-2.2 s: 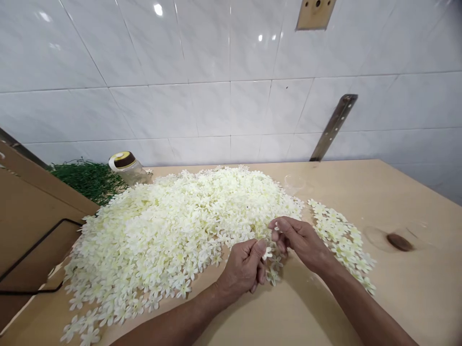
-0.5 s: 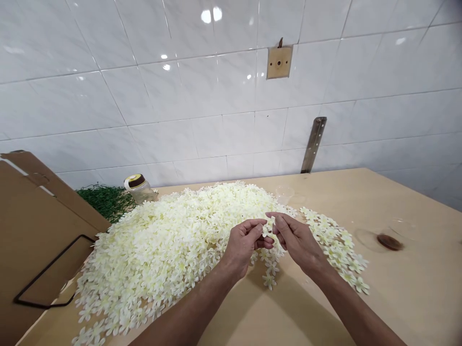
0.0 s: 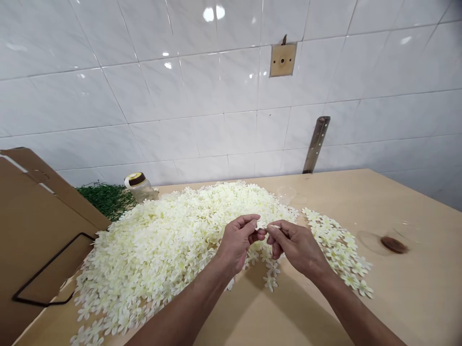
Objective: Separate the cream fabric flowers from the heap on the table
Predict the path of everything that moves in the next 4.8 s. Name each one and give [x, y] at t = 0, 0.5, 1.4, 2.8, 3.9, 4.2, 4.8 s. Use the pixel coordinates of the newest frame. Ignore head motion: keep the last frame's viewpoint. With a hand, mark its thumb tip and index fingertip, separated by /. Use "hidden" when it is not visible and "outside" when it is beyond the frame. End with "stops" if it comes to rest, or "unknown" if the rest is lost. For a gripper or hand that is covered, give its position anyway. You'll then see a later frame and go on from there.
small stack of cream fabric flowers: [263, 225] [265, 225] [268, 223] [271, 234] [266, 240] [259, 238] [262, 243]
left hand: [261, 220]/[260, 217] [268, 224]/[267, 222] [264, 228]/[272, 218] [251, 216]/[253, 225] [245, 213]/[248, 222] [247, 213]/[251, 221] [246, 214]/[249, 214]
right hand: [269, 226]/[269, 240] [267, 231]/[266, 246] [275, 222]/[263, 229] [272, 225]/[268, 240] [267, 229]/[262, 241] [264, 235]/[257, 236] [258, 248]/[254, 242]

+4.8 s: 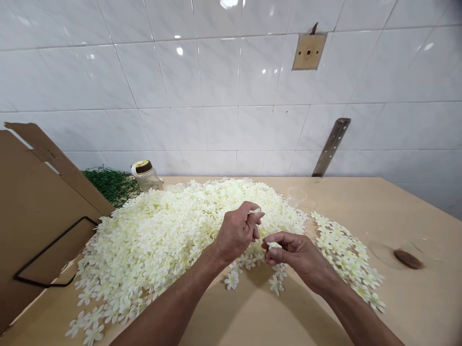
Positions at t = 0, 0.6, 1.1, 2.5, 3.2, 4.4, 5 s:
small stack of cream fabric flowers: [274, 245] [273, 233] [275, 240] [286, 227] [307, 218] [284, 232] [248, 210]
single cream fabric flower: [256, 211] [258, 212] [253, 208] [275, 233] [306, 273] [307, 286] [307, 286]
left hand: [260, 213]/[262, 213] [259, 212]/[252, 228] [258, 210]/[262, 206] [275, 232]/[272, 245] [308, 281]/[321, 279] [281, 230]/[288, 240] [248, 204]/[250, 218]
right hand: [270, 250]/[264, 244] [279, 234]/[270, 229] [272, 245]/[267, 236] [294, 224]/[286, 224] [309, 220]/[303, 215] [283, 237]/[276, 224] [250, 215]/[248, 210]

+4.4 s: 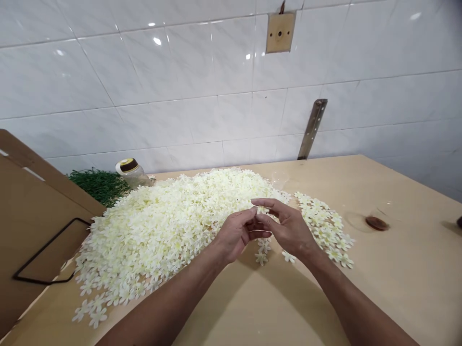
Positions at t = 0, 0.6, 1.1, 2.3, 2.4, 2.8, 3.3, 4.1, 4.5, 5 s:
small stack of cream fabric flowers: [261, 210] [229, 194] [218, 199] [230, 188] [230, 189] [229, 189] [228, 186] [231, 185] [231, 185] [234, 178]
left hand: [258, 208]/[265, 216] [227, 188]/[231, 201] [215, 193]/[225, 205] [229, 181]/[230, 190] [229, 180]/[230, 189] [226, 177]/[226, 189] [227, 177]/[226, 189] [228, 183]/[228, 187] [231, 182]/[230, 185] [219, 174]/[221, 179]
right hand: [260, 214]/[254, 203] [231, 199]/[230, 194] [221, 198]/[221, 204] [232, 188]/[237, 191] [232, 187]/[237, 189] [232, 185]/[234, 191] [232, 183]/[233, 191] [235, 182]/[235, 188] [234, 180]/[236, 187] [234, 170]/[236, 183]

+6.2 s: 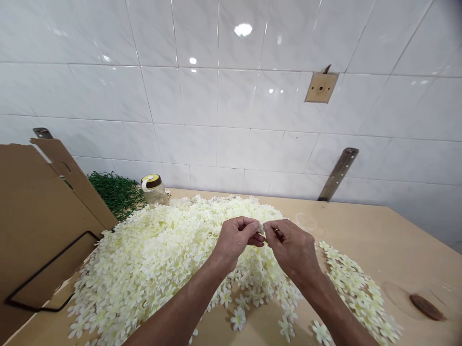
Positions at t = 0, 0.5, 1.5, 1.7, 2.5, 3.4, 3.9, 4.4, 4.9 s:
left hand: [263, 224]/[261, 228] [260, 222]/[258, 224] [254, 215]/[250, 218] [253, 216]/[250, 219] [252, 217]/[250, 219] [252, 217]/[251, 220] [260, 223]/[259, 228] [264, 225]/[261, 228] [260, 223]/[257, 229]
right hand: [269, 228]/[265, 233] [268, 220]/[267, 230] [273, 224]/[269, 218] [268, 230]/[263, 225] [266, 229]/[271, 243] [268, 221]/[267, 233] [264, 226]/[266, 238] [266, 223]/[264, 231] [262, 229]/[262, 227]

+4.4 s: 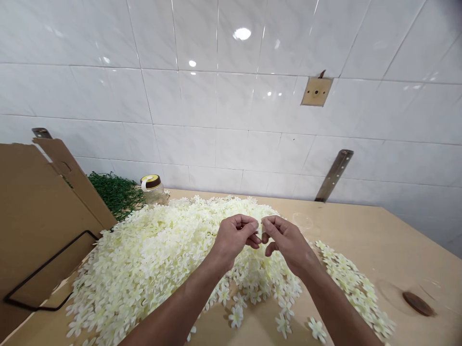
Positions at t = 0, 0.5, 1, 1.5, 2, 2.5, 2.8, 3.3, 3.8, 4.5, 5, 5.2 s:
small stack of cream fabric flowers: [260, 229] [257, 226] [261, 227] [267, 219] [260, 232] [260, 231] [257, 229] [262, 228] stops
left hand: [261, 223]/[259, 227] [257, 222]/[254, 227] [263, 223]/[259, 222] [249, 219]/[249, 215] [250, 220]/[249, 216] [249, 220]/[250, 216] [250, 221]/[250, 216] [261, 227]/[259, 223] [255, 223]/[252, 219] [260, 226]/[256, 222] [262, 220]/[260, 229] [261, 220]/[260, 229]
right hand: [263, 221]/[261, 230] [259, 228]/[259, 226] [266, 222]/[265, 230] [272, 216]/[271, 224] [264, 230]/[262, 223] [263, 224]/[262, 227] [260, 224]/[261, 231] [264, 221]/[266, 227] [273, 219]/[268, 223] [264, 222]/[265, 239] [267, 224]/[270, 238] [268, 222]/[269, 238]

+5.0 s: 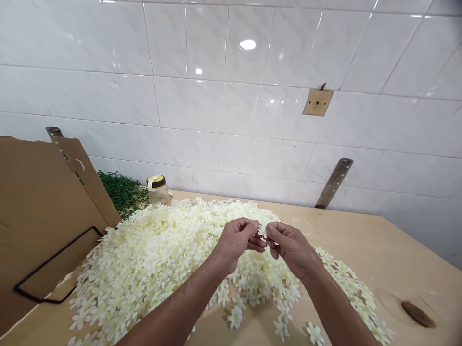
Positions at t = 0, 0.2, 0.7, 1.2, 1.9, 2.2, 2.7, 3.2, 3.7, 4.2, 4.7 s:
small stack of cream fabric flowers: [262, 231] [264, 228] [264, 228] [264, 229] [256, 226] [255, 225] [261, 231] [259, 234] [261, 233] [265, 231] [263, 229]
left hand: [263, 222]/[261, 230] [262, 222]/[261, 231] [261, 224]/[260, 229] [263, 224]/[261, 230] [257, 220]/[253, 225] [255, 217]/[252, 226] [263, 223]/[258, 233] [260, 226]/[258, 231] [264, 225]/[259, 231] [265, 226]/[262, 231] [260, 226]/[258, 228]
right hand: [268, 226]/[271, 240] [269, 224]/[270, 240] [269, 222]/[265, 232] [268, 222]/[267, 231] [273, 220]/[276, 236] [269, 221]/[270, 234] [266, 226]/[269, 242] [262, 228]/[262, 241] [264, 230]/[265, 243] [270, 224]/[268, 241] [269, 223]/[266, 234]

